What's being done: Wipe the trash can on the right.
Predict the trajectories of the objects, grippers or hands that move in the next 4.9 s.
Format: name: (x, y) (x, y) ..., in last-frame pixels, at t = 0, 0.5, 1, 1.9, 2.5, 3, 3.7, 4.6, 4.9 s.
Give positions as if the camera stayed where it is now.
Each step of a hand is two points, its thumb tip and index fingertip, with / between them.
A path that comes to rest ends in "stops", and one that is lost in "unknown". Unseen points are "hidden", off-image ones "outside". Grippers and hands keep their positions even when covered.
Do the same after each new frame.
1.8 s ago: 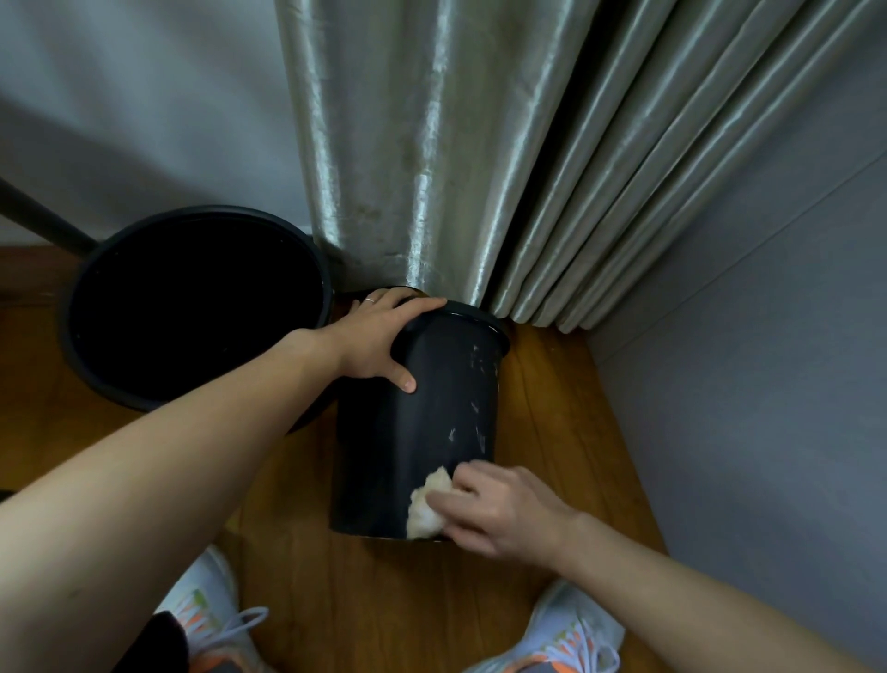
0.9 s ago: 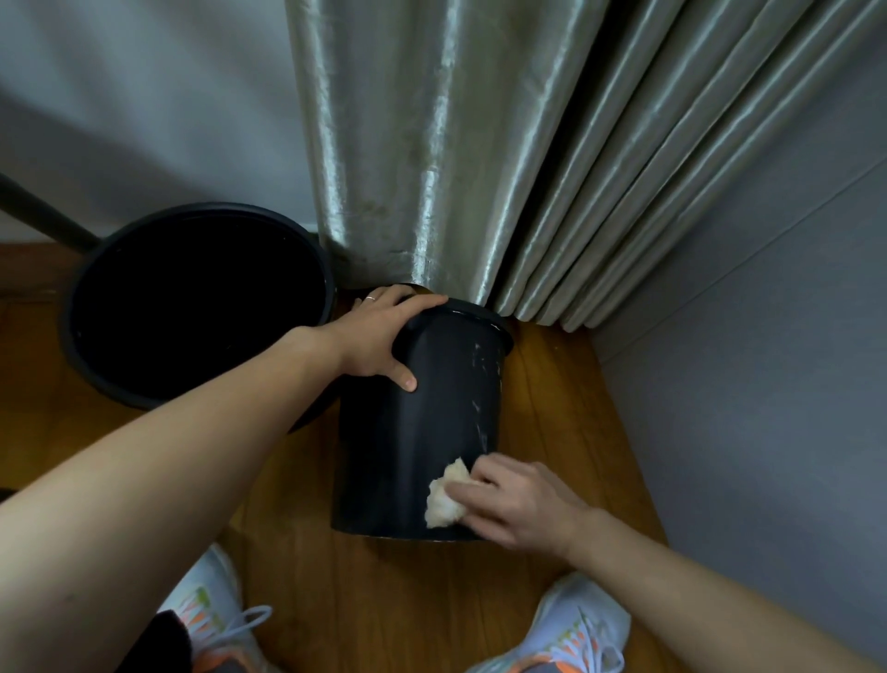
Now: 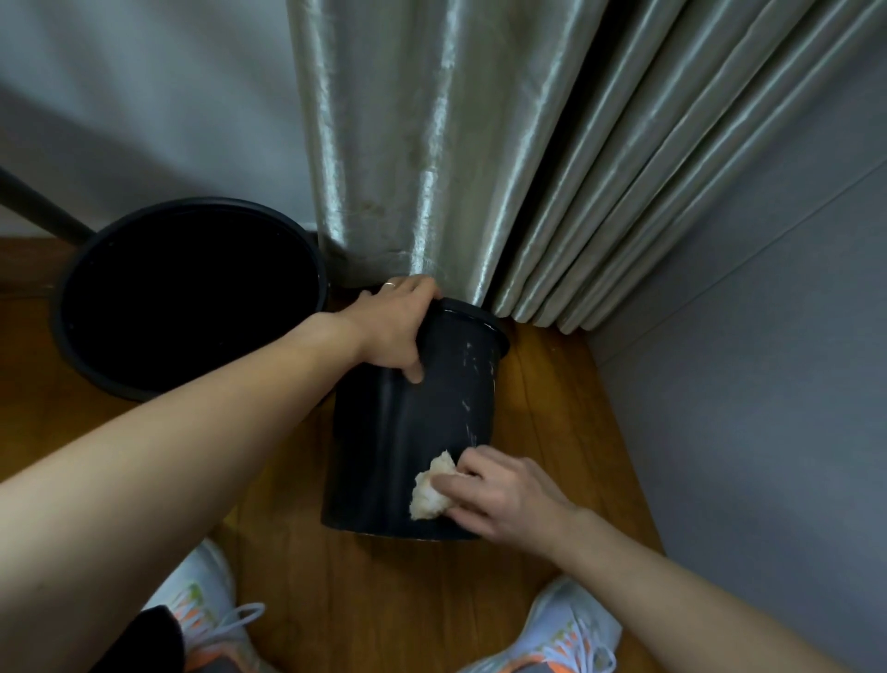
pale yellow cloth: (435, 487) (421, 492) (433, 387) (451, 342) (445, 384) (444, 412) (431, 430) (452, 412) (429, 468)
left hand: (420, 383)/(438, 297) (421, 379)/(453, 296) (406, 387)/(448, 293) (403, 385)/(443, 293) (405, 384)/(446, 294) (402, 385)/(442, 294) (400, 386)/(442, 295) (421, 387)/(463, 301) (402, 391)/(447, 299)
right hand: (447, 500)/(439, 479) (432, 507)/(425, 485) (438, 406)/(439, 381) (452, 350)/(452, 326) (453, 399)/(451, 380) (452, 426)/(449, 405) (442, 447)/(436, 423) (454, 428)/(454, 403) (443, 480)/(437, 457)

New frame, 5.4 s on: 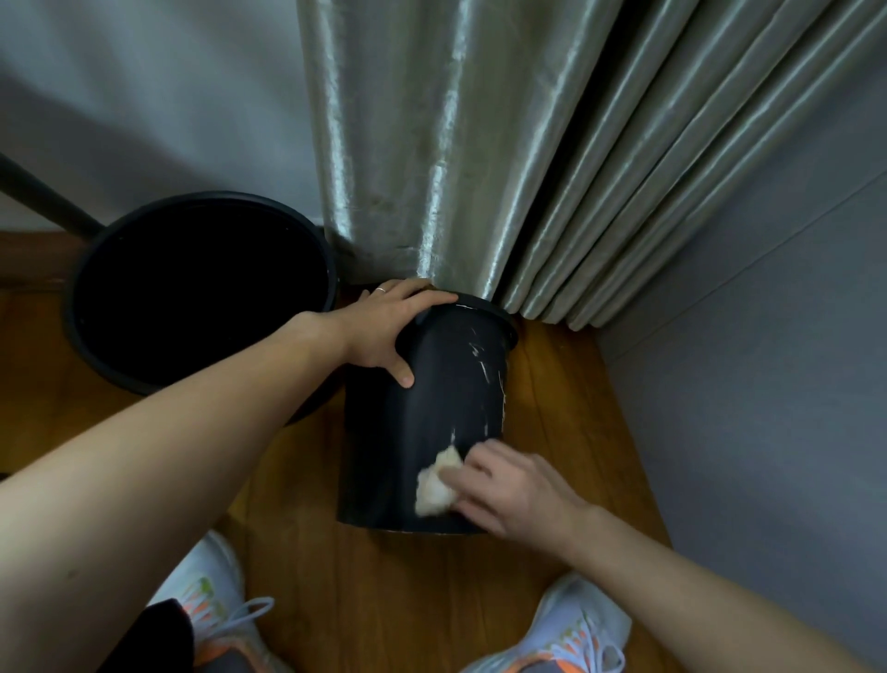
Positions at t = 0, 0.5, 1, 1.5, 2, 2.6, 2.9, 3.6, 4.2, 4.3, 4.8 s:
pale yellow cloth: (439, 483) (445, 451) (449, 424) (446, 434) (470, 420) (487, 355) (486, 375) (499, 360) (492, 368) (494, 366) (476, 364)
left hand: (407, 387)/(453, 294) (406, 386)/(451, 293) (404, 385)/(449, 293) (401, 384)/(449, 293) (425, 380)/(458, 301) (422, 382)/(457, 300) stops
right hand: (455, 494)/(446, 471) (462, 469)/(452, 443) (461, 440)/(454, 417) (459, 449)/(453, 425) (479, 415)/(478, 392) (489, 353)/(495, 336) (477, 368)/(487, 349) (491, 374)/(517, 342) (499, 359)/(507, 355) (503, 357)/(510, 356) (473, 368)/(486, 341)

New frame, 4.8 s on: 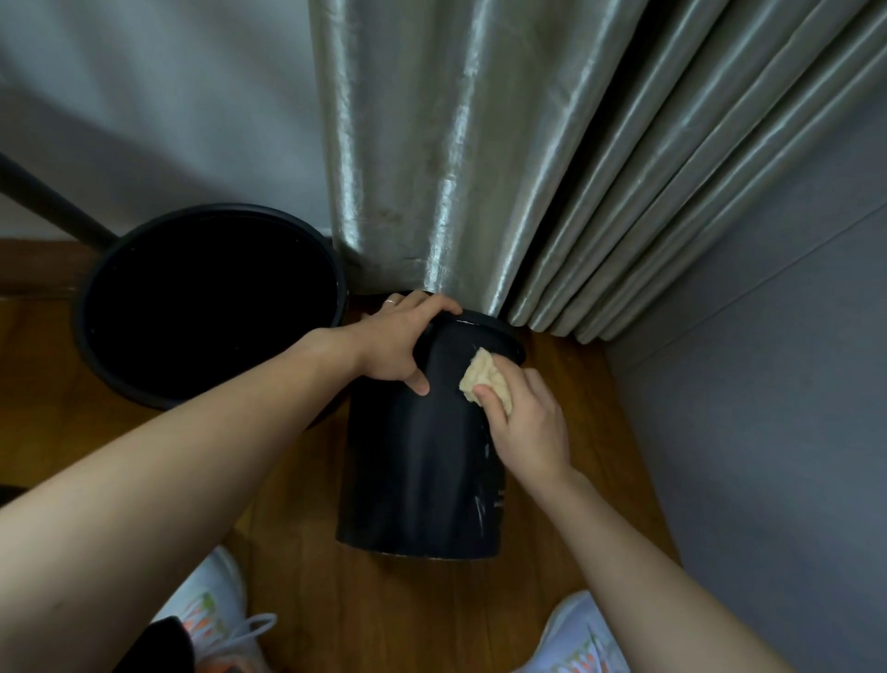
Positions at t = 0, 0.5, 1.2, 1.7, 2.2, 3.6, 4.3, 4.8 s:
pale yellow cloth: (485, 379) (484, 358) (494, 361) (483, 380) (470, 424) (454, 488) (454, 452) (462, 473)
left hand: (425, 393)/(458, 309) (423, 393)/(457, 310) (452, 398)/(481, 308) (437, 392)/(479, 307) (428, 388)/(471, 306) (421, 388)/(464, 306) stops
right hand: (482, 383)/(495, 355) (480, 358)/(484, 337) (490, 357)/(491, 330) (478, 385)/(478, 355) (462, 438)/(457, 404) (453, 503)/(444, 470) (453, 461)/(450, 429) (464, 487)/(459, 453)

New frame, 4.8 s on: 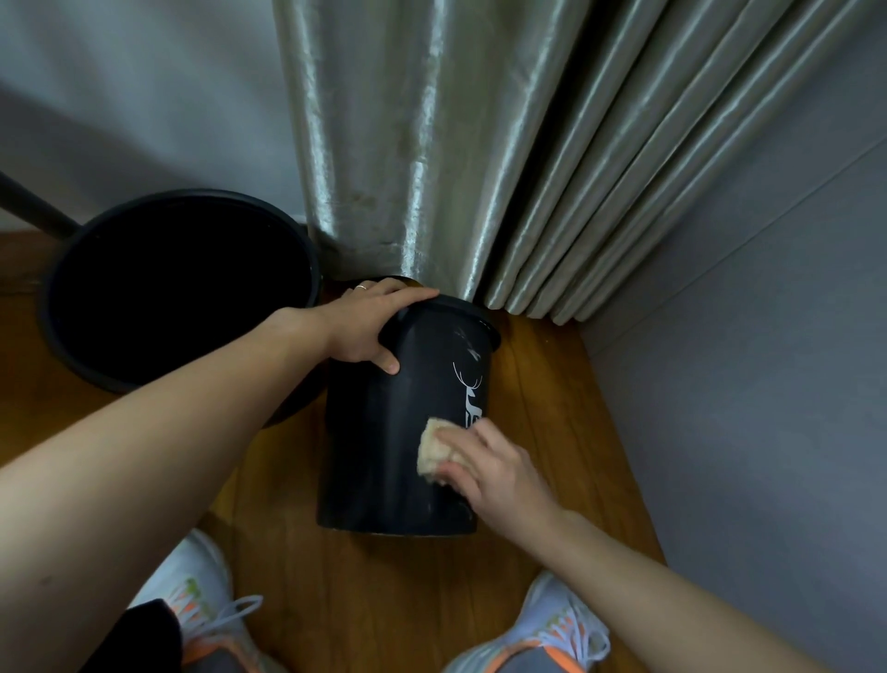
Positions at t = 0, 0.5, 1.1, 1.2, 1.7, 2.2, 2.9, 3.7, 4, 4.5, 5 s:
pale yellow cloth: (439, 450) (425, 501) (419, 496) (429, 488) (452, 378) (441, 341) (461, 340) (484, 348) (502, 357) (479, 343) (462, 355)
left hand: (394, 368)/(435, 286) (389, 370)/(429, 285) (432, 380)/(458, 287) (426, 374)/(449, 283) (422, 378)/(449, 288) (418, 376)/(445, 288) (410, 377)/(437, 286) (431, 382)/(452, 290) (415, 368)/(438, 282) (411, 377)/(435, 292) (408, 375)/(440, 284)
right hand: (441, 462)/(436, 430) (426, 511)/(417, 481) (421, 505)/(413, 472) (429, 500)/(422, 468) (446, 383)/(446, 352) (436, 339)/(440, 311) (457, 335)/(459, 313) (477, 338)/(480, 319) (496, 345)/(499, 329) (477, 334)/(483, 316) (457, 356)/(456, 332)

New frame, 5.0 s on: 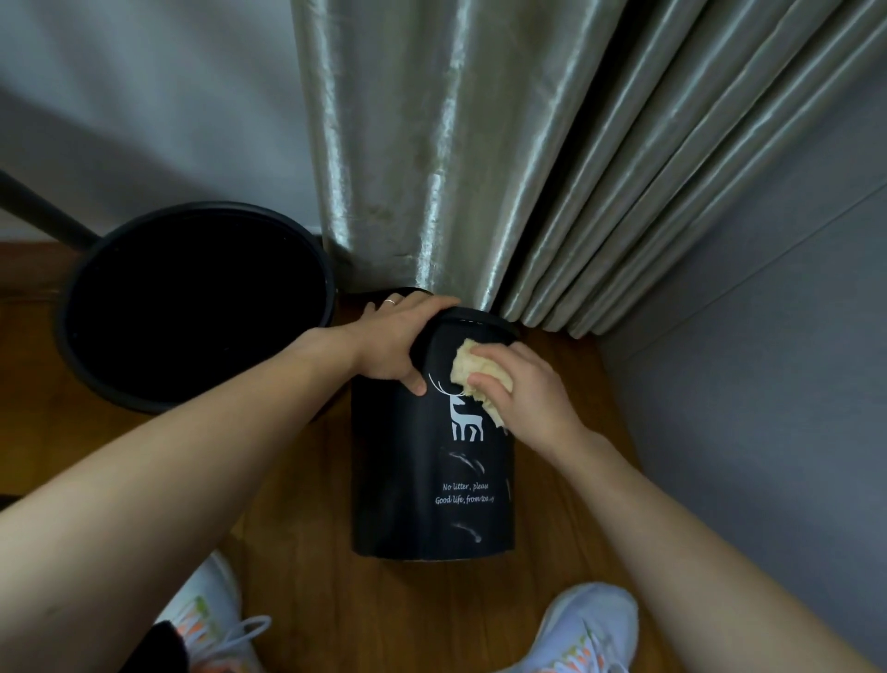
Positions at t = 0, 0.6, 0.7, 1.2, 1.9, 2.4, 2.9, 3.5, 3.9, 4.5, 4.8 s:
pale yellow cloth: (478, 372) (475, 413) (477, 371) (464, 424) (456, 449) (461, 452) (460, 457) (452, 489) (447, 502) (450, 478) (435, 477)
left hand: (422, 392)/(456, 298) (431, 406)/(462, 298) (431, 405)/(464, 298) (424, 405)/(457, 298) (422, 408)/(454, 299) (454, 394)/(460, 309) (445, 387)/(468, 302) (434, 399)/(467, 302) stops
right hand: (473, 373)/(472, 347) (470, 416)/(462, 390) (473, 374)/(466, 349) (459, 428)/(456, 405) (449, 462)/(446, 434) (454, 462)/(452, 433) (454, 465)/(451, 433) (449, 497)/(444, 467) (444, 513)/(440, 479) (440, 493)/(446, 461) (428, 488)/(433, 456)

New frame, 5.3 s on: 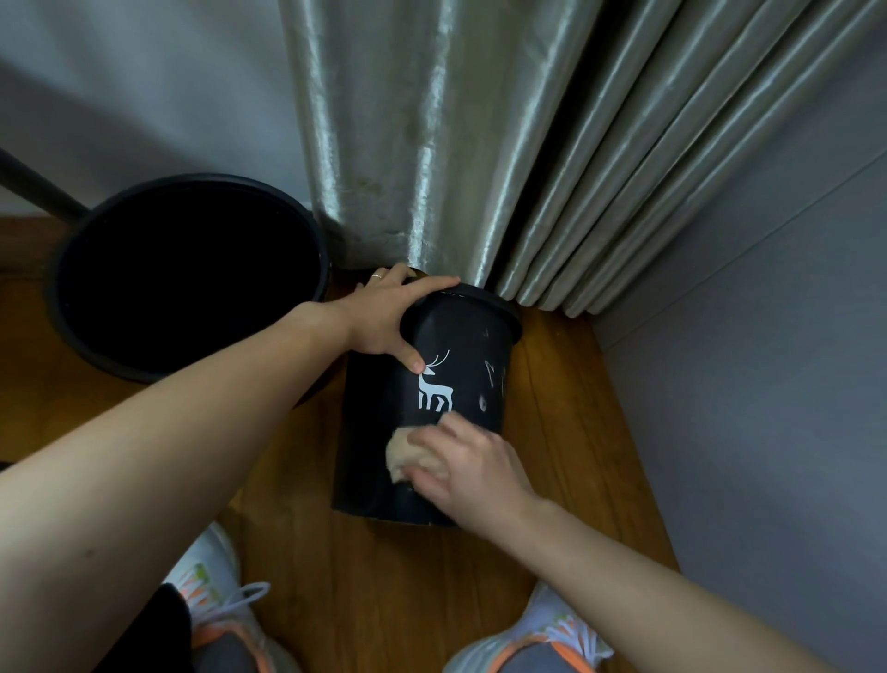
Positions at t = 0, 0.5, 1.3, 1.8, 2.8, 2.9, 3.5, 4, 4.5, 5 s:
pale yellow cloth: (410, 455) (406, 508) (434, 508) (440, 477) (462, 375) (463, 341) (476, 333) (471, 324) (470, 341) (463, 398)
left hand: (425, 371)/(454, 275) (422, 372)/(453, 275) (420, 374)/(452, 279) (435, 357)/(469, 271) (431, 354)/(462, 272) (431, 356)/(462, 272) (422, 356)/(452, 271) (421, 356)/(453, 271) (415, 359)/(448, 273) (412, 358)/(445, 274)
right hand: (406, 473)/(411, 443) (408, 518)/(407, 493) (434, 516)/(429, 488) (436, 487)/(438, 456) (453, 380)/(456, 351) (454, 340)/(464, 317) (466, 330)/(473, 312) (463, 319)/(470, 299) (463, 338)/(466, 318) (458, 400)/(457, 380)

